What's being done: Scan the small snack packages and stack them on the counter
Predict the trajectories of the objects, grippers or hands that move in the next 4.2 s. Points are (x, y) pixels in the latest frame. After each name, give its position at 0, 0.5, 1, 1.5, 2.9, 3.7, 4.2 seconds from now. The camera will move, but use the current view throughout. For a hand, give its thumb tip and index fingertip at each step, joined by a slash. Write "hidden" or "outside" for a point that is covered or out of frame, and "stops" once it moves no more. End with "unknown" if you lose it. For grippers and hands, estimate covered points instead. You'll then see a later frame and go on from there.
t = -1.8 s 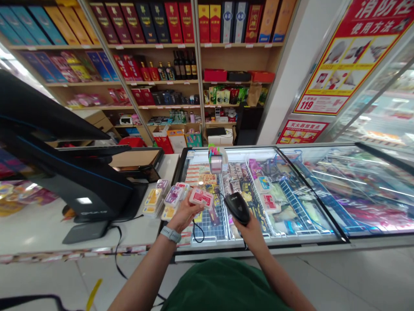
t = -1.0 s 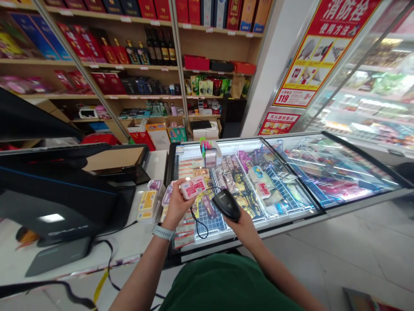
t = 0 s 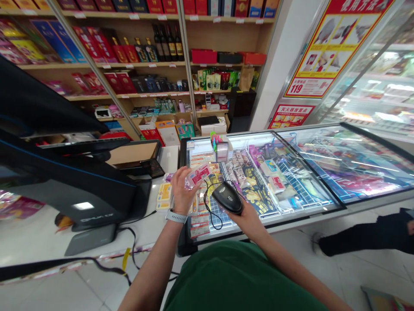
clear snack box with red label: (199, 175) (196, 176) (196, 177) (195, 176) (164, 191) stops
left hand: (201, 182)/(191, 171) (200, 183)/(188, 171) (199, 183)/(188, 172) (199, 183)/(187, 171) (168, 196)/(153, 196) (169, 198)/(153, 195) (165, 192)/(149, 187)

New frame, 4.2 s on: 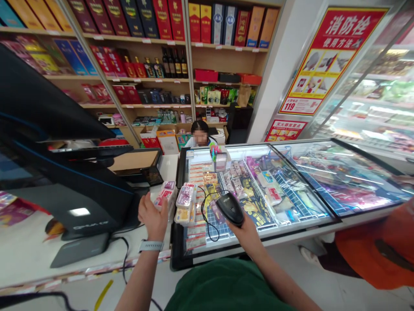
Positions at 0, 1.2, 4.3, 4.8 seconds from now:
black handheld barcode scanner: (230, 209) (257, 203) hidden hidden
clear snack box with red label: (273, 194) (273, 194) hidden (254, 192)
left hand: (165, 199)/(149, 193) (199, 192)/(188, 181) (264, 205)/(259, 196) (265, 198)/(258, 189)
right hand: (229, 221)/(229, 211) (258, 215)/(256, 205) unknown

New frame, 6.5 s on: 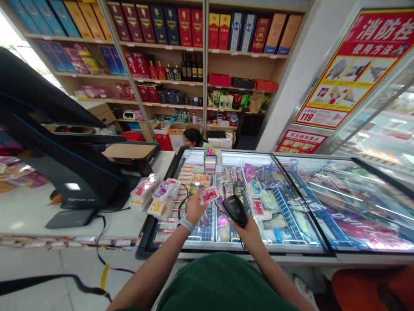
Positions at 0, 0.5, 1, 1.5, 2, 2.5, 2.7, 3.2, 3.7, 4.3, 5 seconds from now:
black handheld barcode scanner: (235, 210) (231, 205) (228, 205) (226, 207) (224, 209) (221, 210) (220, 210) (219, 208) stops
clear snack box with red label: (208, 195) (201, 185) (199, 182) (196, 180) (192, 180) (192, 181) (191, 181) (189, 181) (187, 181) (185, 182) (161, 189)
left hand: (206, 204)/(205, 190) (199, 194)/(196, 180) (197, 189)/(193, 175) (193, 189)/(189, 175) (190, 190)/(186, 176) (189, 191)/(186, 177) (189, 191)/(185, 178) (187, 190)/(184, 177) (187, 189)/(183, 177) (185, 189)/(180, 176) (162, 195)/(151, 189)
right hand: (233, 221)/(234, 213) (230, 217)/(229, 208) (228, 216)/(227, 204) (226, 220)/(225, 207) (223, 222)/(223, 209) (221, 223)/(220, 210) (220, 223)/(219, 209) (219, 221)/(218, 207) stops

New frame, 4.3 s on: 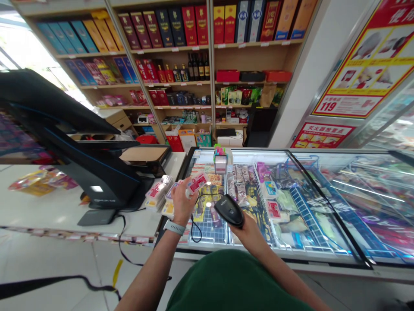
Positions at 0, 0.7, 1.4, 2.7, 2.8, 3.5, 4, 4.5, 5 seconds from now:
black handheld barcode scanner: (229, 211) (229, 212) (230, 213) (247, 214) (249, 214) (259, 216) (268, 220) (280, 225) (293, 236)
clear snack box with red label: (196, 184) (174, 191) stops
left hand: (196, 191)/(190, 179) (174, 197)/(163, 192) (176, 197)/(165, 190) (201, 190)/(191, 180) (204, 190)/(194, 179) (228, 190)/(222, 176) (249, 197)/(246, 183) (259, 205)/(260, 191) (273, 219)/(279, 206)
right hand: (231, 224)/(229, 211) (229, 224)/(228, 213) (230, 225)/(228, 212) (247, 227)/(245, 215) (248, 226)/(247, 215) (257, 227)/(258, 217) (265, 229)/(266, 220) (274, 233)/(277, 230) (286, 240)/(286, 240)

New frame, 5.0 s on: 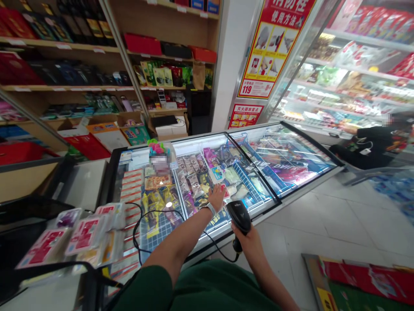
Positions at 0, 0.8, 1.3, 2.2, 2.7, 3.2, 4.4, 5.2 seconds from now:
black handheld barcode scanner: (239, 217) (238, 218) (234, 219) (215, 216) (206, 216) (207, 214) (199, 222) (195, 225)
clear snack box with red label: (224, 191) (211, 204) (204, 206) (186, 214) (172, 219) hidden (164, 202) (161, 204)
left hand: (224, 202)/(226, 188) (211, 216)/(214, 201) (205, 213)/(202, 195) (183, 219)/(183, 208) (175, 227)/(166, 217) unknown
right hand: (234, 225)/(235, 222) (231, 227)/(233, 225) (228, 230)/(230, 225) (211, 228)/(213, 222) (203, 229)/(206, 219) (204, 229)/(207, 218) (198, 239)/(198, 225) (196, 242)/(195, 227)

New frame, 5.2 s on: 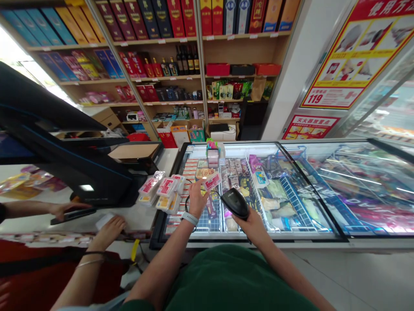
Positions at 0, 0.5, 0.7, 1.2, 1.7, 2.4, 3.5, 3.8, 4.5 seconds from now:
clear snack box with red label: (212, 181) (211, 181) (210, 180) (210, 178) (211, 178) (193, 181) (160, 186) stops
left hand: (207, 191)/(205, 181) (207, 190)/(204, 180) (206, 190)/(203, 179) (206, 188)/(203, 178) (207, 188)/(204, 178) (194, 190)/(186, 181) (165, 193)/(153, 189) (165, 193)/(153, 189) (168, 190)/(151, 185)

